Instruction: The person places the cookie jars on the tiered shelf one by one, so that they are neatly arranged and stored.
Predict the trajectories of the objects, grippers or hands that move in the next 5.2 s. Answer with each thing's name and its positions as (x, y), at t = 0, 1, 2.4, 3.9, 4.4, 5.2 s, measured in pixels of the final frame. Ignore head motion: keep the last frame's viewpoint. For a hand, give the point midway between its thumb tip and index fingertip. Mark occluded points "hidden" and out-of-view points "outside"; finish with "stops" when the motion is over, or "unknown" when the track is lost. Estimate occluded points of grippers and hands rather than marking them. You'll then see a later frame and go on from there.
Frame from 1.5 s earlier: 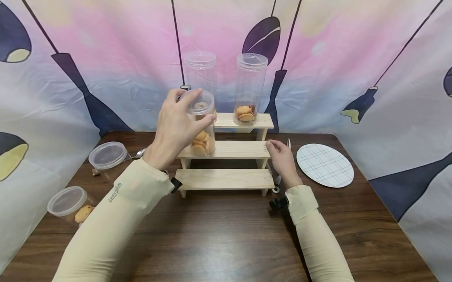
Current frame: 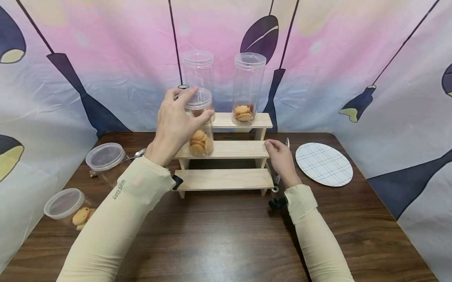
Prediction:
left hand: (200, 99) (184, 105) (102, 149) (107, 155) stops

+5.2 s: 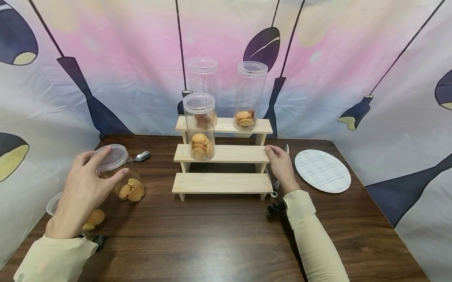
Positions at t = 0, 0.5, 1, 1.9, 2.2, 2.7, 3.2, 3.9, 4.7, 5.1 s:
tall clear cookie jar: (122, 174) (122, 174) (123, 174) (132, 170) (142, 168) (168, 165) (203, 162) (236, 145) (246, 130) (248, 130)
left hand: (110, 157) (111, 157) (111, 156) (121, 154) (131, 152) (159, 148) (200, 145) (238, 130) (249, 111) (251, 111)

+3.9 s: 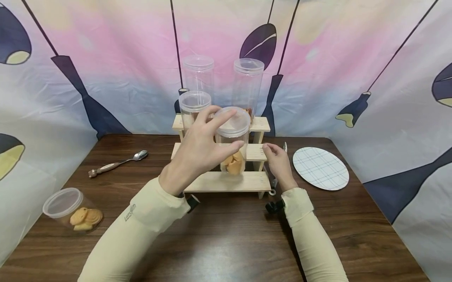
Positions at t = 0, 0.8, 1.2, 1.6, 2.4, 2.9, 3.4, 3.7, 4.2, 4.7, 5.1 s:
tall clear cookie jar: (232, 143) (242, 128) stops
left hand: (235, 128) (245, 109) (248, 108) (248, 108) (248, 106) (248, 106) (248, 106) (248, 106) (247, 105) (242, 109) (239, 131)

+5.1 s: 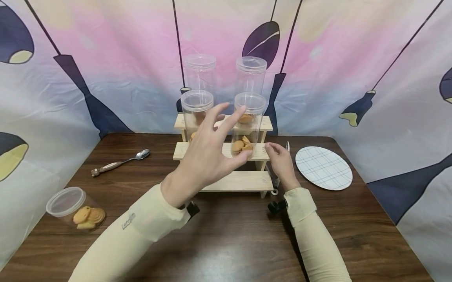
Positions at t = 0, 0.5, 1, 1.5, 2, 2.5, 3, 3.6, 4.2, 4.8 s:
left hand: (242, 131) (211, 163) (137, 165) (78, 177) (65, 190) (69, 194) stops

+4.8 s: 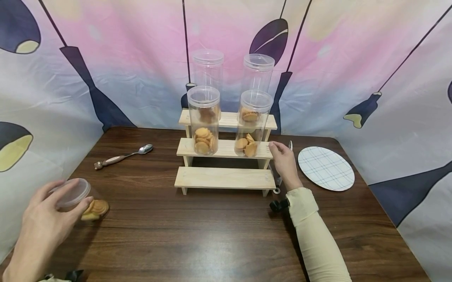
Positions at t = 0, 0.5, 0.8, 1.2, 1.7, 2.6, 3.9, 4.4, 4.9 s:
short clear cookie jar: (81, 200) (81, 199) (86, 196) (104, 185) (138, 171) (191, 162) (207, 165) stops
left hand: (73, 188) (72, 187) (78, 184) (97, 174) (134, 163) (190, 153) (209, 159) stops

